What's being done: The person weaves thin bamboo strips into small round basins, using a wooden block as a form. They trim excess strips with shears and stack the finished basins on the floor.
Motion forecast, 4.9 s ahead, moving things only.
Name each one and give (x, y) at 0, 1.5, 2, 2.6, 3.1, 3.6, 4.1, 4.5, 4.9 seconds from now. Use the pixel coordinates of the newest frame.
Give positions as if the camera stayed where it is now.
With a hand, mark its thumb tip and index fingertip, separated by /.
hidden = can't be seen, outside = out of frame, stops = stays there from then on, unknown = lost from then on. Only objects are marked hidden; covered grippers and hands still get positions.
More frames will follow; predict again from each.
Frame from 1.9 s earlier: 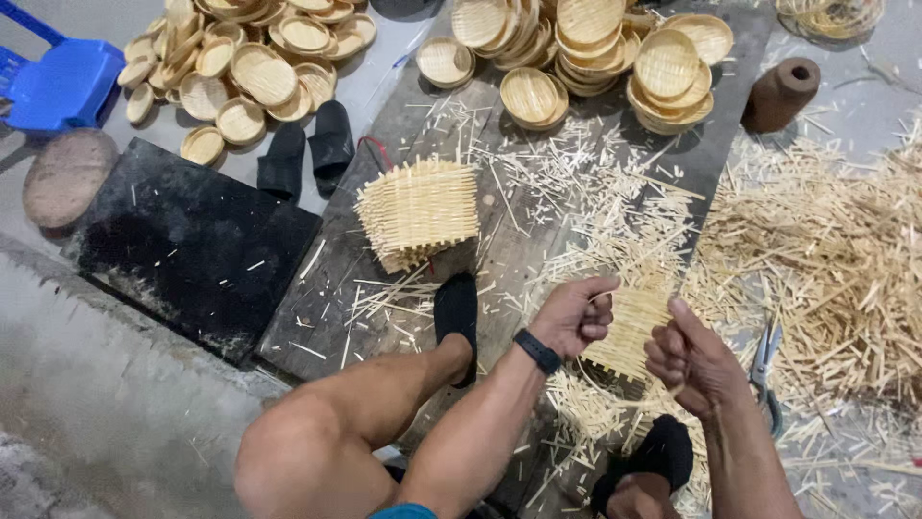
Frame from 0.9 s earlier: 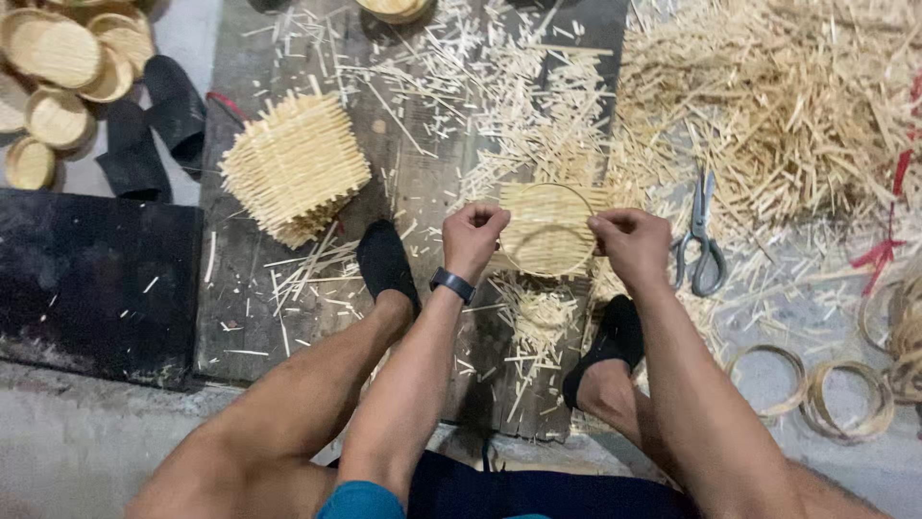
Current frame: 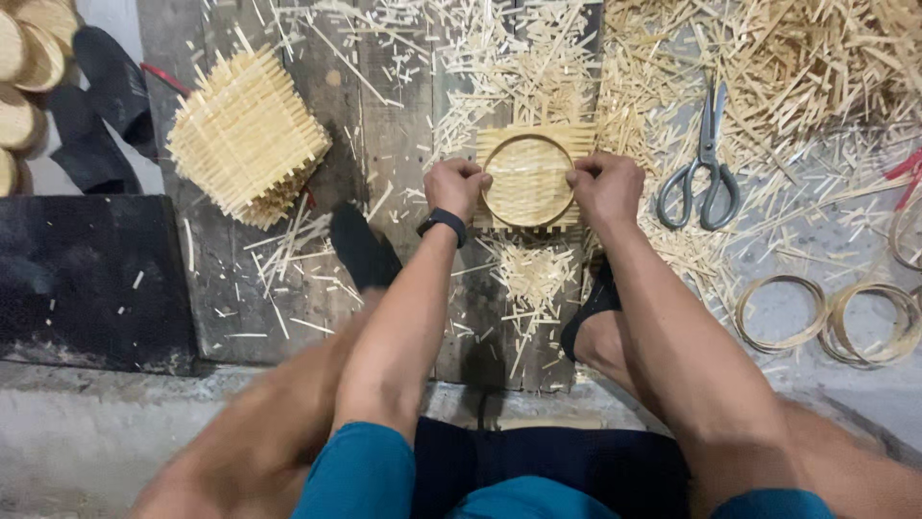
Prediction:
woven bamboo mat: (533, 177) (546, 199) (541, 192) (536, 210) (531, 212) (540, 201) (550, 249) (573, 235) (558, 197)
thin bamboo ring: (527, 180) (546, 202) (542, 194) (541, 210) (538, 212) (544, 198) hidden hidden hidden
round wooden form block: hidden hidden hidden hidden hidden hidden (537, 246) (558, 234) (548, 203)
grey metal shears: (706, 164) (706, 164) (706, 164) (706, 164) (706, 164) (706, 164) (692, 213) (686, 229) (641, 261)
left hand: (484, 180)/(477, 176) (531, 165)/(532, 158) (528, 151)/(529, 145) (539, 158)/(532, 159) (513, 167)/(507, 168) (520, 176)/(503, 165) (546, 293)/(552, 271) (561, 262)/(573, 221) (564, 233)/(562, 185)
right hand: (573, 174)/(580, 166) (527, 236)/(525, 257) (519, 234)/(522, 244) (565, 174)/(578, 183) (533, 151)/(546, 152) (749, 115)/(759, 99) (671, 251)/(697, 231) (674, 259)/(698, 251) (636, 283)/(660, 271)

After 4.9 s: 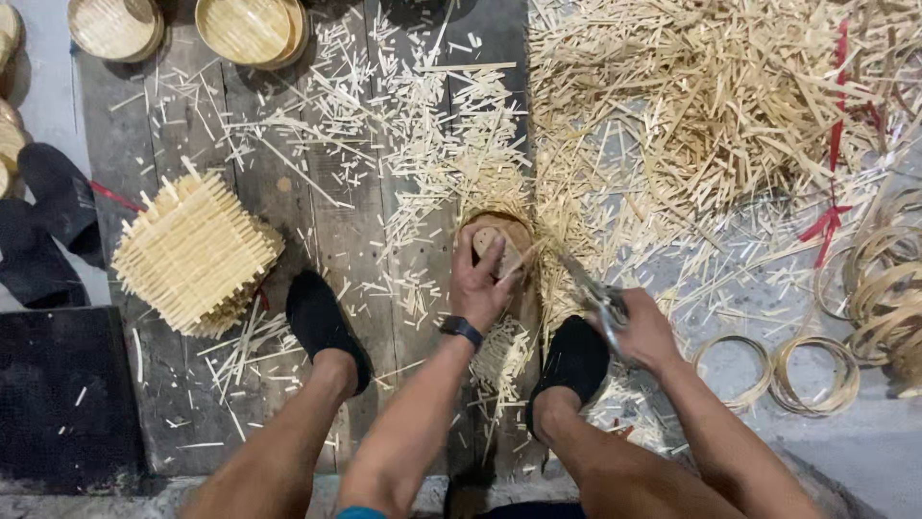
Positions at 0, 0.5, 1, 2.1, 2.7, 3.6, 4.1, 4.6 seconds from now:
woven bamboo mat: (497, 251) (496, 257) (503, 261) (498, 267) (492, 270) (489, 266) (506, 275) (501, 297)
round wooden form block: (496, 251) (501, 259) (506, 264) (500, 273) (494, 274) (492, 273) (511, 284) (509, 282)
grey metal shears: (594, 294) (576, 259) (567, 252) (559, 255) (572, 260) (605, 237) (631, 219) (631, 219)
left hand: (515, 276)/(504, 235) (510, 286)/(517, 247) (515, 289)/(499, 240) (510, 301)/(518, 263) (499, 294)/(494, 248) (491, 271)/(477, 248) (501, 244)/(496, 241) (476, 296)/(482, 267)
right hand: (590, 316)/(613, 302) (586, 279)/(608, 260) (588, 274)/(608, 258) (575, 277)/(601, 255) (588, 272)/(606, 261) (608, 255)/(621, 243) (539, 264)/(541, 268) (545, 274)/(538, 285)

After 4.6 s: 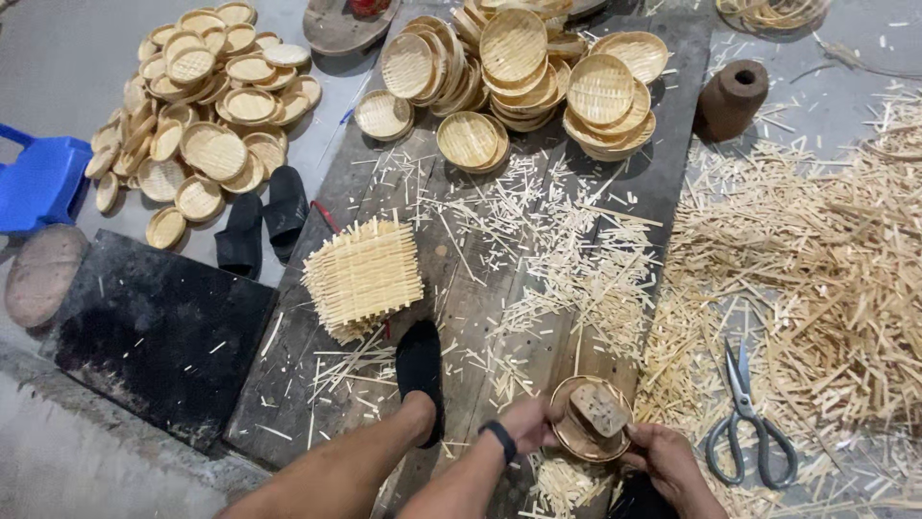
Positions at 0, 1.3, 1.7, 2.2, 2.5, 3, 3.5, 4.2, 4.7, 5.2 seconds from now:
woven bamboo mat: (591, 420) (609, 396) (554, 375) (514, 72) hidden hidden hidden hidden hidden hidden
round wooden form block: (594, 414) (619, 402) (631, 407) (643, 415) (602, 396) (589, 383) (582, 378) hidden hidden hidden
woven bamboo mat: (363, 274) (363, 274) (363, 274) (363, 274) (363, 274) (374, 257) (388, 230) (599, 378) (613, 393) (613, 393)
left hand: (560, 412)/(574, 389) (619, 373)/(611, 361) (548, 328)/(545, 345) (548, 255)/(534, 251) (586, 376)/(584, 374) (410, 296)/(399, 256) (412, 241)/(413, 240) (553, 372)/(546, 363) (540, 350)/(513, 330) outside
right hand: (631, 422)/(620, 429) (601, 414)/(615, 405) (636, 427)/(635, 415) (649, 431)/(644, 419) (643, 396)/(616, 393) (626, 406)/(616, 420) (637, 392)/(625, 397) (624, 401)/(630, 399) (781, 499)/(814, 511) outside

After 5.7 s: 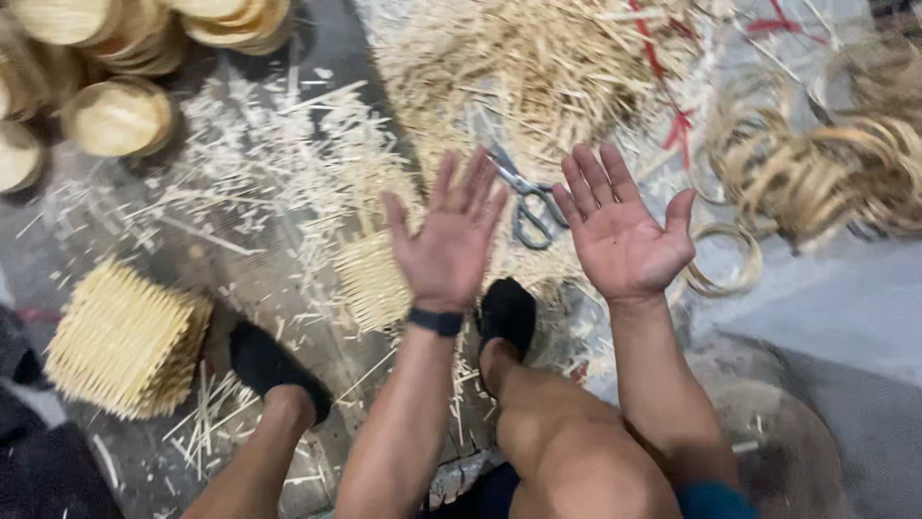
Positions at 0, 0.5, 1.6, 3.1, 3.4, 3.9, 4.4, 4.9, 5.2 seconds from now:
thin bamboo ring: hidden (650, 274) (434, 255) (408, 351) (402, 328) (356, 278) hidden hidden hidden
bunch of bamboo rings: hidden (782, 167) (782, 167) (782, 167) (782, 167) (782, 167) (782, 167) (835, 128) (793, 133)
left hand: (381, 195)/(454, 152) (408, 244)/(429, 239) (344, 255)/(373, 256) (308, 240)/(354, 299) (282, 247)/(377, 275) (225, 292)/(275, 258) (288, 248)/(309, 249) (251, 291)/(255, 306) (272, 302)/(277, 305)
right hand: (692, 191)/(607, 155) (635, 301)/(638, 300) (451, 209)/(449, 234) (355, 309)/(347, 298) (362, 298)/(347, 277) (376, 310)/(349, 262) (815, 17)/(858, 8) (764, 134)/(840, 124) (702, 148)/(789, 106)

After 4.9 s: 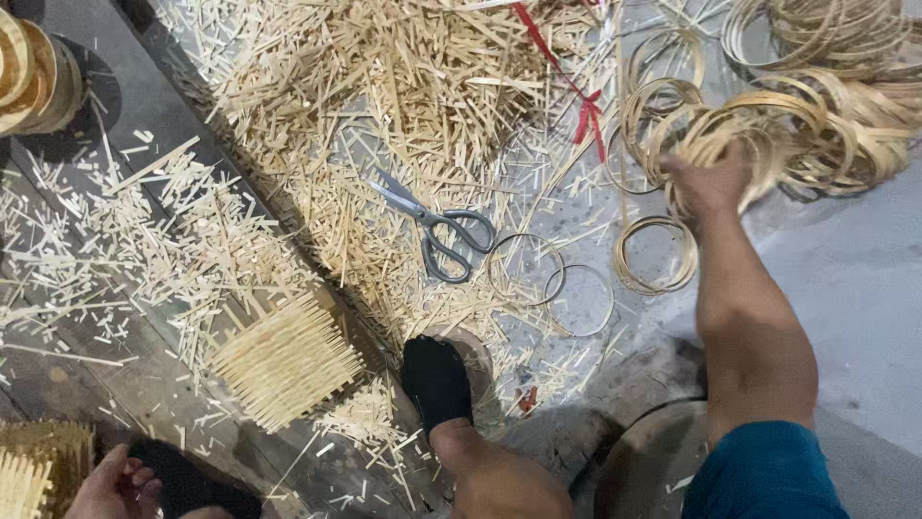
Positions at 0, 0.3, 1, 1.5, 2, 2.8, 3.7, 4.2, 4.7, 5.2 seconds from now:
bunch of bamboo rings: (732, 148) (692, 153) (581, 335) (544, 351) stops
small bunch of bamboo rings: (660, 118) (660, 118) (660, 118) (660, 122) (655, 136) (607, 236) stops
thin bamboo ring: hidden hidden hidden hidden hidden (552, 307) (249, 511) (235, 507) outside (223, 489)
left hand: (120, 437)/(129, 453) (148, 447)/(157, 446) (182, 409)/(187, 408) (113, 419)/(120, 420) (158, 388)/(159, 381) (161, 441)/(165, 428) (117, 496)/(181, 472) (153, 469)/(156, 499) (92, 518)/outside (147, 457)/(172, 481)
right hand: (663, 161)/(737, 140) (606, 176)/(684, 127) (607, 351)/(620, 350) (618, 160)/(661, 93) (633, 179)/(642, 168) (550, 343)/(547, 336) (170, 431)/(228, 408) (176, 440)/(242, 441) (170, 466)/(228, 496) (204, 416)/(248, 445)

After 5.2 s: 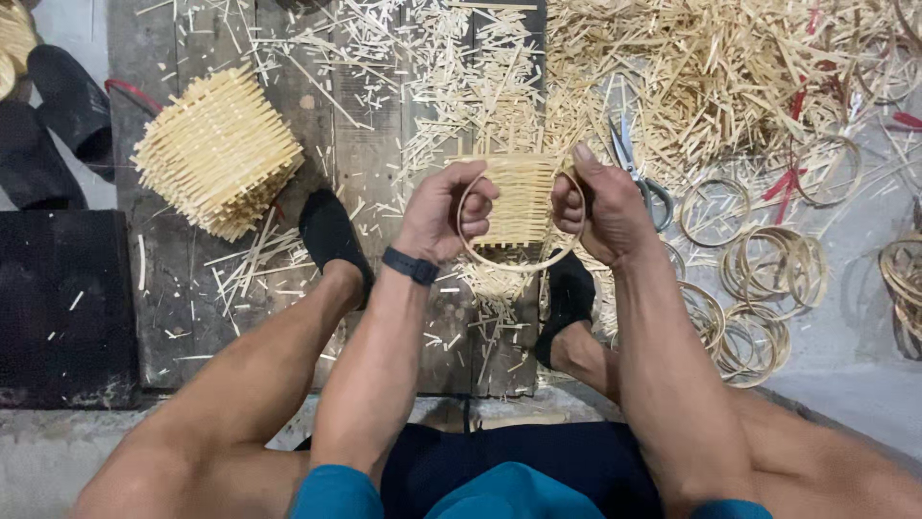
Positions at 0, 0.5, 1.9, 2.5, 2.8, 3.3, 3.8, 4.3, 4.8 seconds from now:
woven bamboo mat: (511, 200) (511, 200) (511, 200) (511, 200) (511, 200) (502, 232) (512, 228) (511, 222) (507, 219)
thin bamboo ring: (520, 216) (511, 225) (484, 191) (490, 211) (490, 229) (497, 240) (507, 235) (499, 233) (492, 229)
left hand: (479, 162)/(485, 189) (474, 162)/(476, 192) (448, 191)/(441, 185) (450, 203)/(445, 201) (453, 225)/(444, 216) (493, 201)/(491, 196) (502, 192)/(497, 190) (499, 191)/(500, 181) (490, 188)/(489, 179)
right hand: (580, 150)/(577, 193) (555, 153)/(552, 190) (523, 185)/(529, 180) (522, 203)/(530, 201) (525, 224)/(535, 218) (488, 261)/(479, 280) (484, 262)/(480, 271) (481, 255)/(483, 258) (475, 258)/(482, 276)

